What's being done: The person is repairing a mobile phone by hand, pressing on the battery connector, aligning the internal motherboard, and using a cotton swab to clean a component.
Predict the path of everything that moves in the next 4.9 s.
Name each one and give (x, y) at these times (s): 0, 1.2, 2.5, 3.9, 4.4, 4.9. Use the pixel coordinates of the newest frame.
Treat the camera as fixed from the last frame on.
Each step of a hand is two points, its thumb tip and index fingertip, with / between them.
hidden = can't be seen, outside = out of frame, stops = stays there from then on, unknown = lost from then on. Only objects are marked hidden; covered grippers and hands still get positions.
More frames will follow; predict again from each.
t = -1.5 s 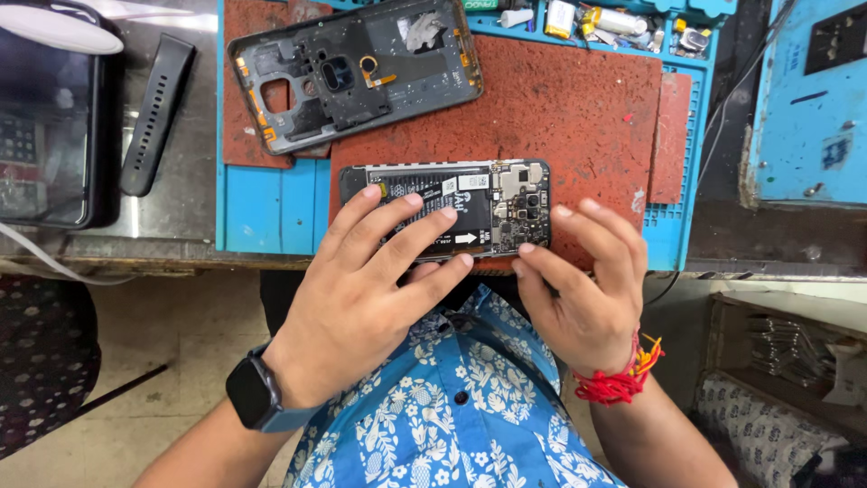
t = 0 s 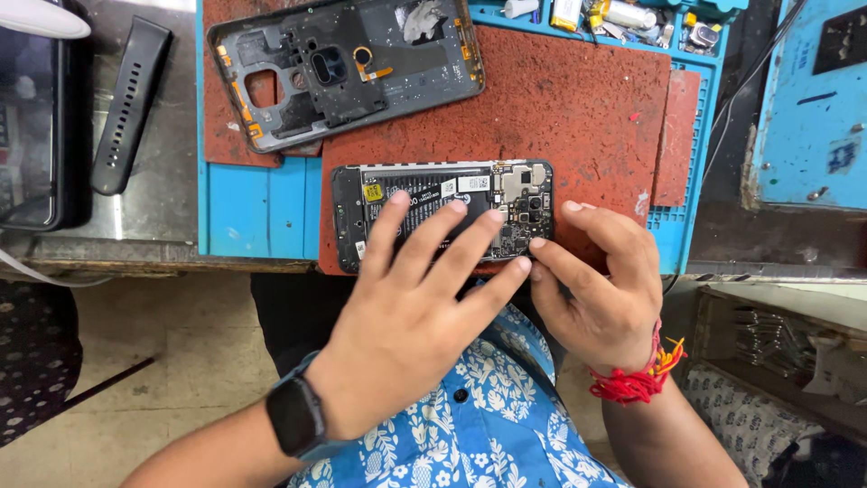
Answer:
left hand: (480, 309)/(516, 264) (492, 304)/(518, 257) (485, 281)/(499, 195) (513, 273)/(507, 169) stops
right hand: (540, 261)/(540, 241) (548, 257)/(541, 239) (521, 273)/(531, 176) (555, 181)/(562, 177) (558, 175)/(562, 160) (642, 177)/(642, 148)

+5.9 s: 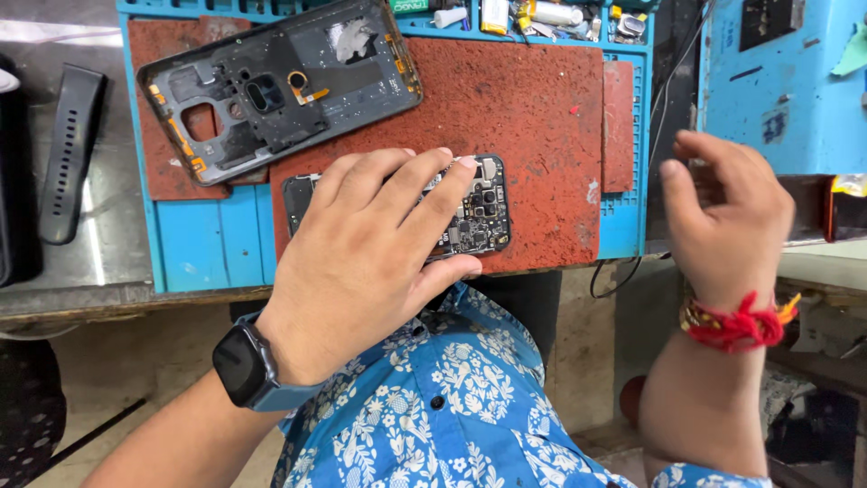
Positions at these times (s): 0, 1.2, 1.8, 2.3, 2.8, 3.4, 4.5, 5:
small white pin-tipped cap: (450, 18) (450, 18) (450, 18) (433, 19) (441, 16) (592, 159) (515, 258) (509, 254)
right hand: (675, 162)/(688, 142) (662, 285)/(680, 267) (510, 49)/(499, 24) (444, 30)/(463, 27) (451, 22)/(454, 7) (588, 175)/(582, 137) (525, 266)/(523, 251) (525, 267)/(520, 249)

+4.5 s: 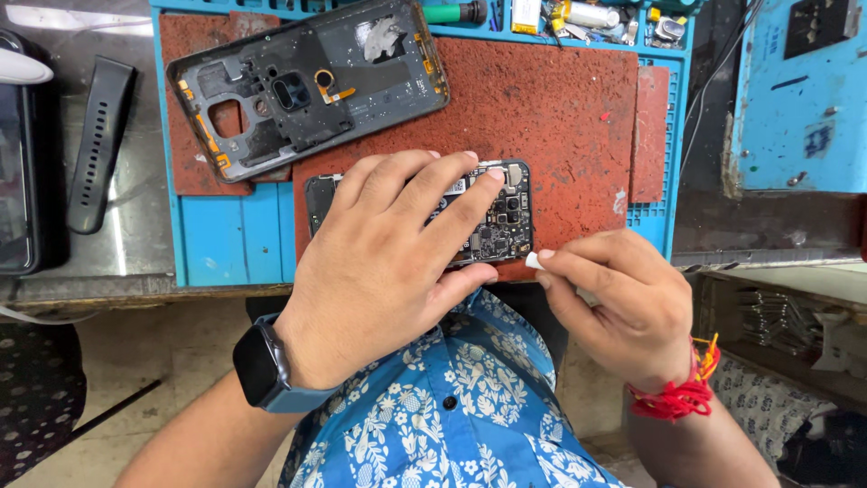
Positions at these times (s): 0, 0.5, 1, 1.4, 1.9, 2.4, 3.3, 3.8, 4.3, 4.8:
phone motherboard: (501, 214) (501, 214) (503, 214) (504, 212) (495, 196) (498, 196) (472, 191) stops
small white pin-tipped cap: (535, 260) (528, 257) (528, 260) (533, 265) (623, 239) (580, 214) (552, 180) (525, 189) (525, 190) (524, 198)
left hand: (489, 280)/(490, 175) (486, 282)/(488, 175) (489, 281)/(489, 170) (497, 274)/(489, 171) (490, 252)/(480, 158) (487, 254)/(481, 160) (469, 252)/(464, 143) (475, 254)/(468, 145) stops
right hand: (545, 269)/(545, 254) (545, 270)/(541, 251) (538, 268)/(543, 257) (538, 270)/(549, 260) (629, 242)/(647, 234) (576, 219)/(590, 205) (564, 189)/(571, 179) (553, 203)/(543, 182) (537, 213)/(529, 196) (538, 231)/(530, 213)

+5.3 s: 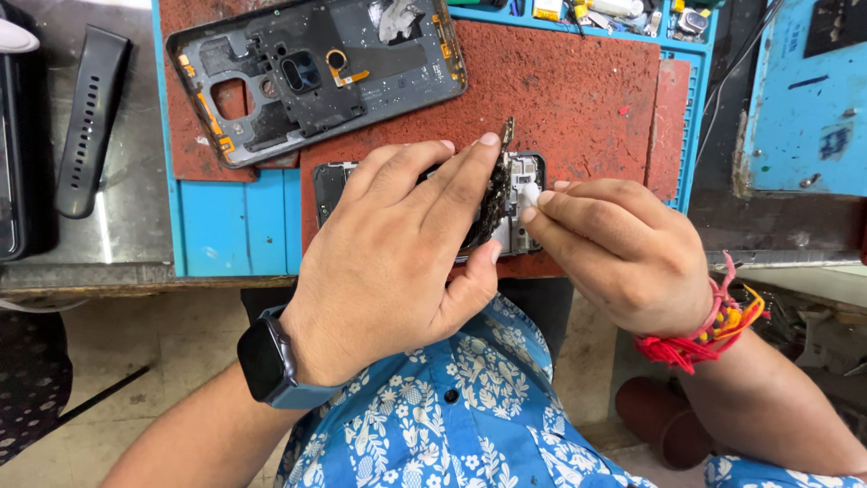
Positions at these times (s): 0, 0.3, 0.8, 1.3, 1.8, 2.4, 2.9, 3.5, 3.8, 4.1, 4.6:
small white pin-tipped cap: (531, 194) (540, 176) (561, 182) (734, 94) stops
thin metal screwdriver bit: hidden hidden hidden hidden hidden hidden hidden (739, 151) (583, 181) (538, 190) (523, 196)
right hand: (555, 246)/(529, 210) (561, 187)/(563, 178) (582, 191)/(589, 181) (737, 125)/(755, 103) (718, 137)/(742, 103) (703, 109)/(717, 72) (720, 100)/(713, 90) (776, 161)/(752, 167) (610, 204)/(612, 197) (558, 204)/(561, 196) (541, 217)/(539, 208)

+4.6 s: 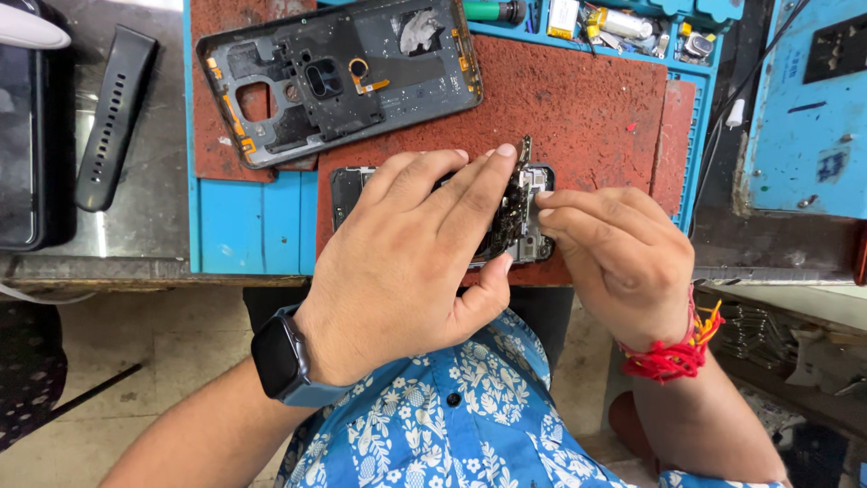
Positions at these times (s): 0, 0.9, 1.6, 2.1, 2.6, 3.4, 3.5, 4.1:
phone motherboard: (513, 202) (513, 204) (528, 215) stops
thin metal screwdriver bit: (535, 202) (599, 180) (642, 141) stops
left hand: (505, 261)/(502, 146) (507, 260)/(503, 142) (514, 277)/(517, 192) (512, 273)/(515, 185) (511, 275)/(517, 183) (511, 270)/(514, 185) stops
right hand: (551, 224)/(550, 215) (620, 194)/(621, 182) (557, 258)/(562, 220) (542, 253)/(551, 220) (542, 258)/(549, 235) (543, 262)/(547, 232) (543, 262)/(550, 232) (554, 258)/(550, 252)

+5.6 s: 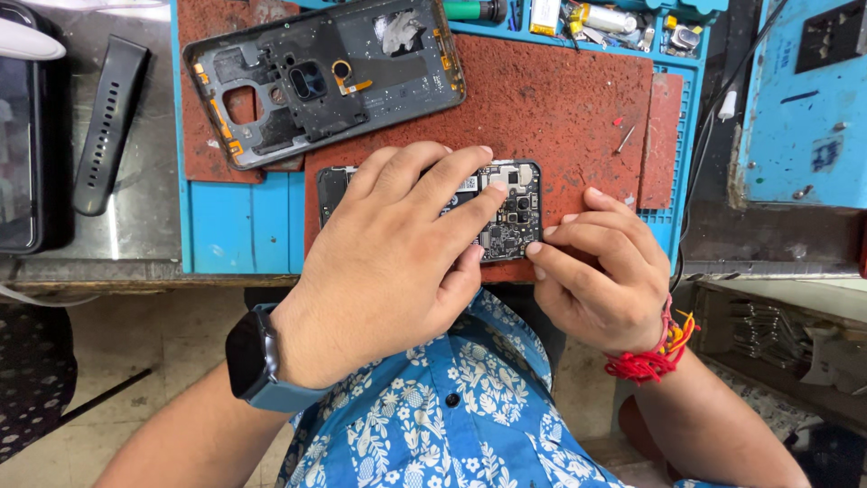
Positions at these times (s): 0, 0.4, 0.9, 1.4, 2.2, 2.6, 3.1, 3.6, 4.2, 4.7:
phone motherboard: (509, 214) (509, 214) (509, 214) (509, 214) (509, 214) (509, 214) (508, 208) (522, 199) (480, 173) (477, 169)
left hand: (472, 253)/(493, 186) (476, 256)/(490, 185) (448, 262)/(493, 184) (430, 262)/(493, 181) (411, 304)/(447, 260) (420, 308)/(455, 256) (462, 287)/(466, 254) (483, 266)/(492, 228) (469, 238)/(458, 207) (469, 234)/(452, 211)
right hand: (543, 247)/(534, 247) (534, 259)/(519, 252) (523, 275)/(501, 258) (517, 268)/(507, 250) (517, 269)/(504, 252) (517, 267)/(502, 249) (529, 258)/(546, 226) (551, 242)/(578, 214) (516, 229)/(585, 132) (514, 224)/(567, 150)

